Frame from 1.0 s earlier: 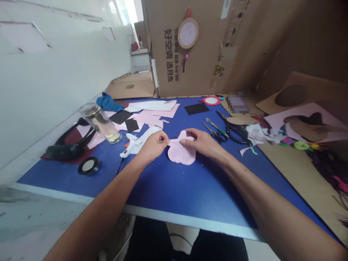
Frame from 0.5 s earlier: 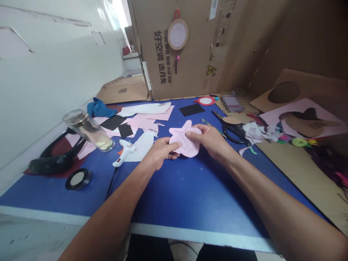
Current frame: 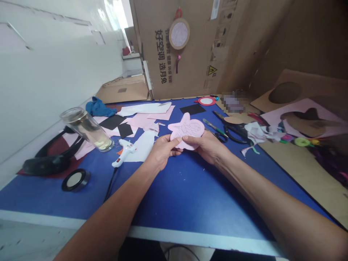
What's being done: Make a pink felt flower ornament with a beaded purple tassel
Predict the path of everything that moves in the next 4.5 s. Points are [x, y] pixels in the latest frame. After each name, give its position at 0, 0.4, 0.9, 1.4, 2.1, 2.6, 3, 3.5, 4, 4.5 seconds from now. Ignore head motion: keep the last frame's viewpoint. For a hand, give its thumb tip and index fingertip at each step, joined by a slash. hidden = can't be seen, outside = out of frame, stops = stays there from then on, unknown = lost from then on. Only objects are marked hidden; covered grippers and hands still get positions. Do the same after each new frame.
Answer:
pink felt flower cutout: [186, 132] [186, 130] [182, 128] [183, 127] [181, 127] [181, 128] [184, 127] stops
left hand: [183, 137]/[182, 140] [181, 137]/[181, 140] [179, 136]/[179, 137] [179, 131]/[177, 137] [181, 133]/[179, 136] [180, 135]/[178, 136] [183, 135]/[180, 137] [184, 142]/[182, 139] [186, 143]/[183, 139] [186, 140]/[182, 137]

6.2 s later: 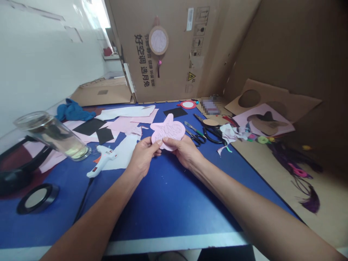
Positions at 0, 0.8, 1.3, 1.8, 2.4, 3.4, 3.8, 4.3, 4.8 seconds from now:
pink felt flower cutout: [168, 133] [167, 131] [166, 130] [168, 133] [166, 132] [164, 134] [160, 132] stops
left hand: [166, 141]/[162, 142] [163, 139]/[160, 142] [158, 136]/[156, 141] [157, 137]/[157, 142] [160, 136]/[158, 143] [164, 141]/[163, 141] [160, 138]/[159, 139] [159, 138]/[159, 138] [159, 137]/[158, 135]

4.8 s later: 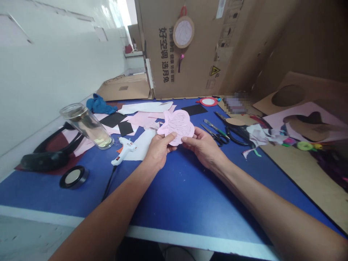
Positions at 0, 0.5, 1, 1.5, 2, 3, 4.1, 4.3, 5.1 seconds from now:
right hand: [180, 139]/[183, 129] [179, 140]/[181, 128] [178, 141]/[179, 128] [178, 142]/[180, 130] [181, 136]/[184, 129] [184, 133]/[187, 129] [183, 136]/[187, 130] [184, 133]/[187, 129] [187, 131]/[190, 128]

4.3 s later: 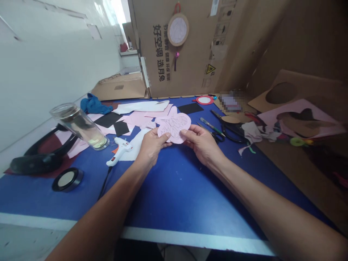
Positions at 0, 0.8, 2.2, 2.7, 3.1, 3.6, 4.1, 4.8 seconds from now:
left hand: [173, 133]/[171, 128] [173, 133]/[170, 128] [167, 127]/[165, 133] [169, 128]/[168, 133] [173, 134]/[170, 135] [173, 136]/[170, 135] [174, 134]/[170, 135] [172, 130]/[168, 135]

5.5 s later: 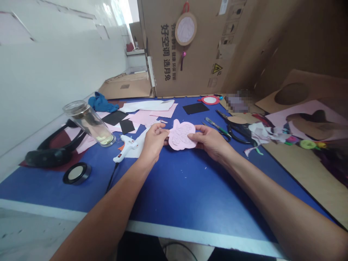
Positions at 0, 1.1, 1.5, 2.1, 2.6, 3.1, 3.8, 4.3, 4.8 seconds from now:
pink felt flower cutout: [182, 136] [182, 144] [183, 145] [183, 145] [182, 144] [183, 144] [182, 144] [183, 144] [180, 145]
left hand: [169, 131]/[166, 126] [175, 153]/[178, 154] [177, 154]/[179, 155] [175, 152]/[179, 155] [175, 149]/[178, 153] [174, 152]/[178, 154] [176, 148]/[178, 152] [174, 146]/[177, 149] [130, 150]/[129, 148]
right hand: [186, 136]/[188, 130] [193, 139]/[189, 133] [192, 139]/[189, 133] [193, 139]/[189, 133] [193, 139]/[190, 133] [193, 139]/[190, 132] stops

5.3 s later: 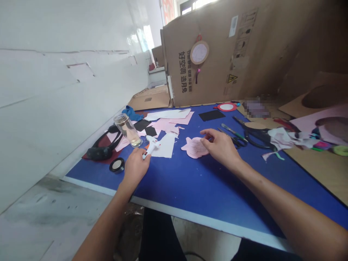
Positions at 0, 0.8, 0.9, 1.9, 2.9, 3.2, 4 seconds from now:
white hot glue gun: [151, 146] [230, 143] [231, 149] [224, 154] [217, 153] stops
left hand: [148, 154]/[148, 156] [194, 155]/[196, 155] [188, 154]/[194, 154] [192, 151]/[192, 156] stops
right hand: [204, 140]/[200, 134] [220, 146]/[219, 153] [222, 151]/[222, 160] [218, 157]/[221, 168] [212, 154]/[225, 171] [211, 154]/[220, 170] [211, 154]/[215, 168]

